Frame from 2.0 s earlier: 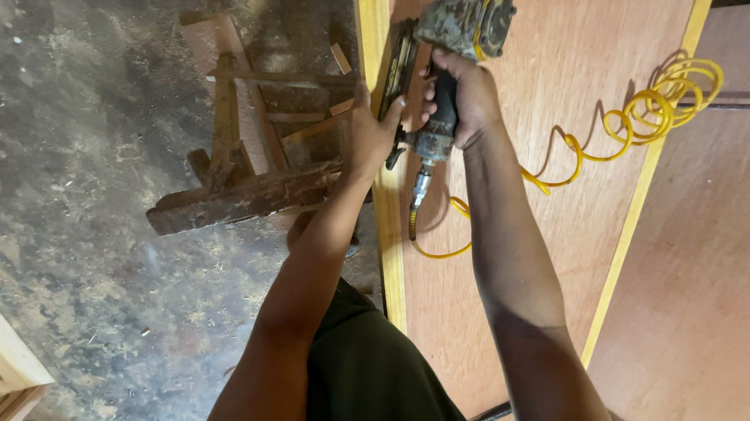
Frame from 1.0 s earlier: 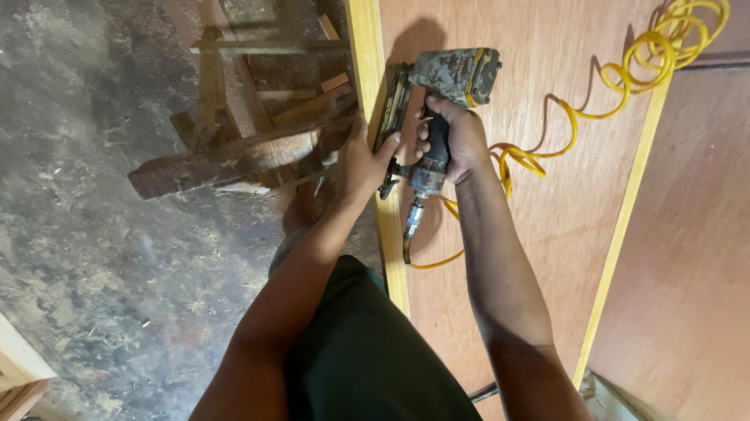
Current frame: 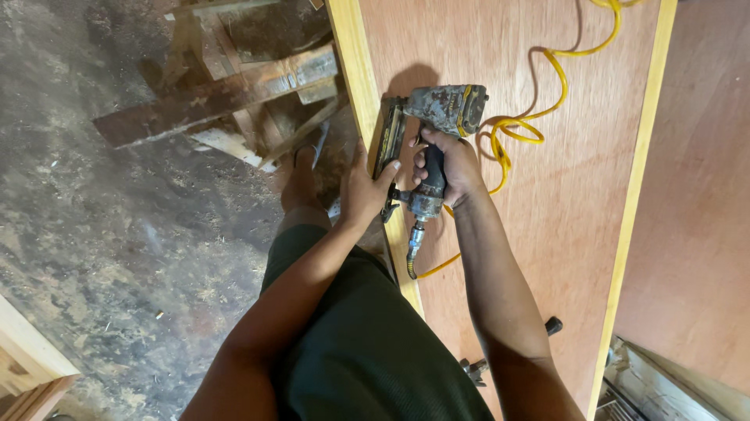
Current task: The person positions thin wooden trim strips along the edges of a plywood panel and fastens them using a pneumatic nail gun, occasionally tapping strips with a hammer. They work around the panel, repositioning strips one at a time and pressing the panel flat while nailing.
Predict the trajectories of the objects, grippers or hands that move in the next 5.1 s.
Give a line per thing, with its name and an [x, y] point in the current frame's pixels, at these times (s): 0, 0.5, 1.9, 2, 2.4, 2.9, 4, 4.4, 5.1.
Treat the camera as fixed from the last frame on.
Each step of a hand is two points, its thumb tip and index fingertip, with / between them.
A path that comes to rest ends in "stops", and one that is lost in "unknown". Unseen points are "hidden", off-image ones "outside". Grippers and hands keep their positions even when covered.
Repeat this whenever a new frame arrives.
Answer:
pneumatic nail gun: [429, 136] [434, 180] [442, 269] [443, 272] [446, 297] [446, 329] [448, 375] [451, 389] outside
yellow coiled air hose: [551, 99] [551, 99] [551, 99] [551, 99] [551, 99] [551, 99] [551, 99] [551, 99] [442, 360]
left hand: [397, 163]/[361, 136] [403, 202]/[368, 175] [414, 284]/[387, 255] [416, 287]/[389, 259] [418, 309]/[392, 279] [420, 338]/[398, 307] [424, 380]/[410, 350] [427, 396]/[420, 372] [410, 384]/[413, 371]
right hand: [427, 131]/[417, 144] [433, 179]/[424, 189] [442, 273]/[433, 280] [443, 277]/[435, 284] [445, 301]/[436, 308] [447, 334]/[439, 338] [449, 378]/[442, 382] [451, 394]/[444, 396] outside

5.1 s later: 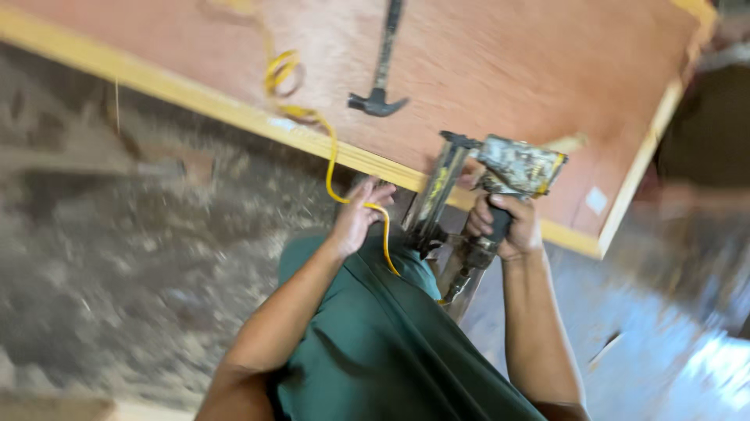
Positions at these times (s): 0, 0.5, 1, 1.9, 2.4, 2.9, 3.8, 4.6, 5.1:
pneumatic nail gun: [492, 196] [451, 349] [439, 390] [529, 386] [532, 302] [589, 161] [368, 119] [401, 134] [435, 142]
yellow coiled air hose: [307, 115] [177, 116] [236, 196] [306, 227] [330, 212] [421, 74] [454, 23] stops
left hand: [364, 185]/[375, 177] [184, 155]/[202, 160] [254, 243]/[260, 267] [362, 314]/[361, 321] [370, 298]/[378, 305] [482, 156]/[480, 161] [397, 168]/[370, 180] [424, 176]/[394, 194] [454, 185]/[423, 201]
right hand: [497, 199]/[478, 194] [462, 353]/[452, 335] [444, 397]/[438, 399] [523, 389]/[514, 375] [529, 305]/[517, 305] [592, 192]/[560, 167] [376, 131]/[371, 138] [410, 149]/[405, 152] [446, 161]/[439, 165]

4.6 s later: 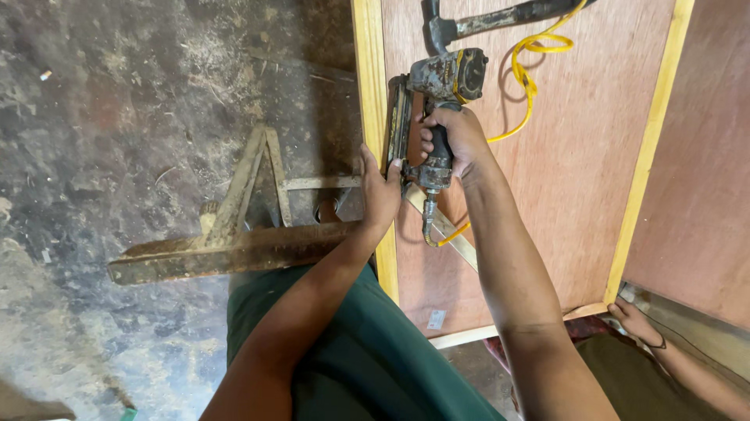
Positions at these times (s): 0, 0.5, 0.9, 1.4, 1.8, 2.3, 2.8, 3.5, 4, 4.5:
pneumatic nail gun: [434, 108] [441, 148] [436, 174] [437, 203] [434, 219] [435, 240] [438, 251] [439, 273] [440, 298] [441, 326]
left hand: [396, 161]/[361, 142] [401, 196]/[368, 177] [399, 215]/[369, 195] [401, 240]/[371, 218] [399, 256]/[371, 232] [398, 272]/[372, 244] [402, 280]/[378, 254] [401, 300]/[379, 272] [404, 320]/[381, 291] [405, 347]/[383, 317]
right hand: [429, 118]/[421, 117] [434, 162]/[425, 160] [429, 186]/[421, 183] [432, 214]/[427, 210] [431, 232]/[428, 231] [430, 254]/[428, 249] [433, 267]/[429, 262] [435, 291]/[431, 284] [436, 317]/[435, 312] [437, 345]/[435, 343]

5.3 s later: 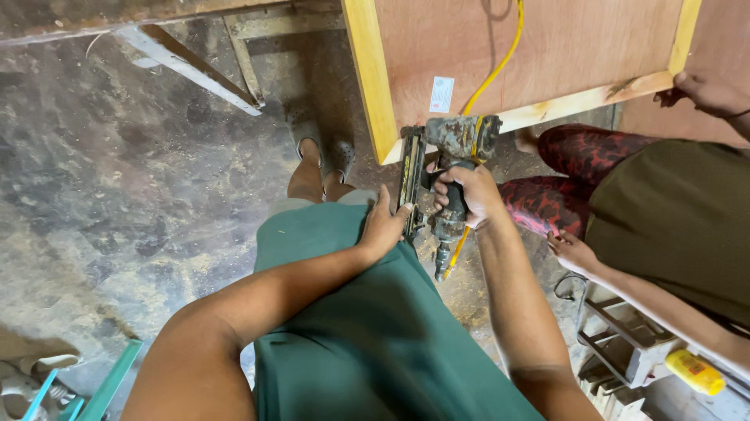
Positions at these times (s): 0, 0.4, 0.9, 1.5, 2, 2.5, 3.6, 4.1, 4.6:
pneumatic nail gun: [448, 164] [445, 157] [441, 122] [437, 89] [427, 67] [423, 68] outside hidden outside
left hand: [409, 206]/[380, 184] [408, 201]/[379, 179] [401, 167]/[373, 147] [400, 144]/[376, 128] [375, 131]/[356, 109] [128, 99]/[130, 88] outside outside outside
right hand: [445, 176]/[432, 170] [442, 173]/[431, 168] [437, 130]/[435, 133] [437, 99]/[436, 105] [422, 70]/[424, 89] [404, 37]/[406, 38] outside unknown

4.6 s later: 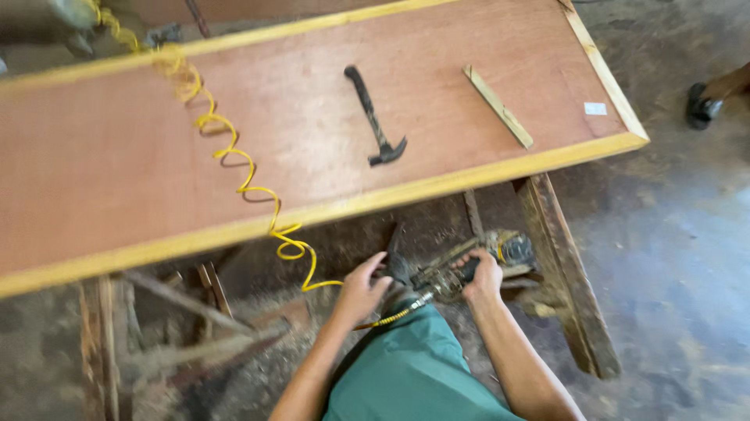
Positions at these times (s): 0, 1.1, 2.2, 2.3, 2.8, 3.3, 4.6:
pneumatic nail gun: [471, 264] [492, 299] [459, 343] [451, 356] [428, 404] outside [365, 343]
yellow coiled air hose: [260, 193] [260, 193] [260, 193] [260, 193] [260, 193] hidden [134, 273]
black-handled claw hammer: [373, 119] [469, 99] [408, 152] [399, 159] [406, 290] [404, 284] [425, 218]
short wooden trim offcut: [498, 108] [498, 108] [439, 128] [428, 134] [426, 281] [415, 273] hidden
left hand: [386, 279]/[380, 252] [455, 134]/[475, 118] [431, 167]/[435, 133] [425, 172]/[425, 140] [425, 295]/[422, 291] [425, 278]/[420, 279] [131, 408]/outside
right hand: [472, 248]/[472, 250] [493, 292]/[493, 292] [467, 338]/[463, 338] [459, 351]/[456, 350] [436, 398]/[434, 401] outside [353, 321]/[351, 324]

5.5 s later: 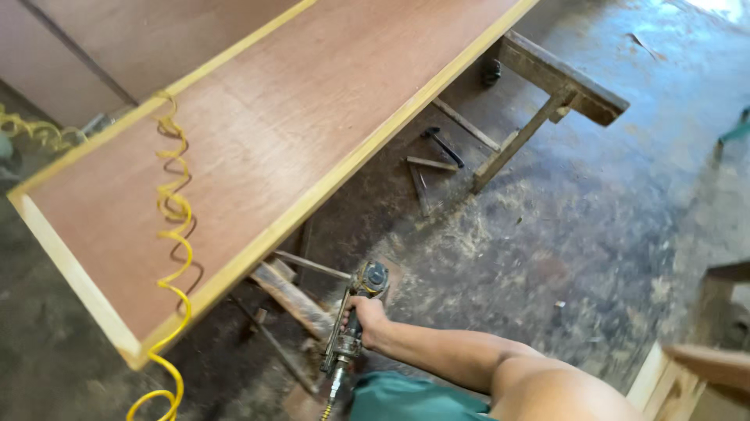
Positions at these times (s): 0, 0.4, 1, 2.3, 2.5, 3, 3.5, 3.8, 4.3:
pneumatic nail gun: [357, 306] [335, 337] [162, 339] outside outside outside outside outside outside
left hand: [267, 388]/[236, 387] [113, 384]/[78, 388] [104, 403]/[102, 385] unknown
right hand: [348, 306]/[350, 307] [325, 327]/[326, 331] [155, 335]/[154, 338] outside outside outside outside outside outside

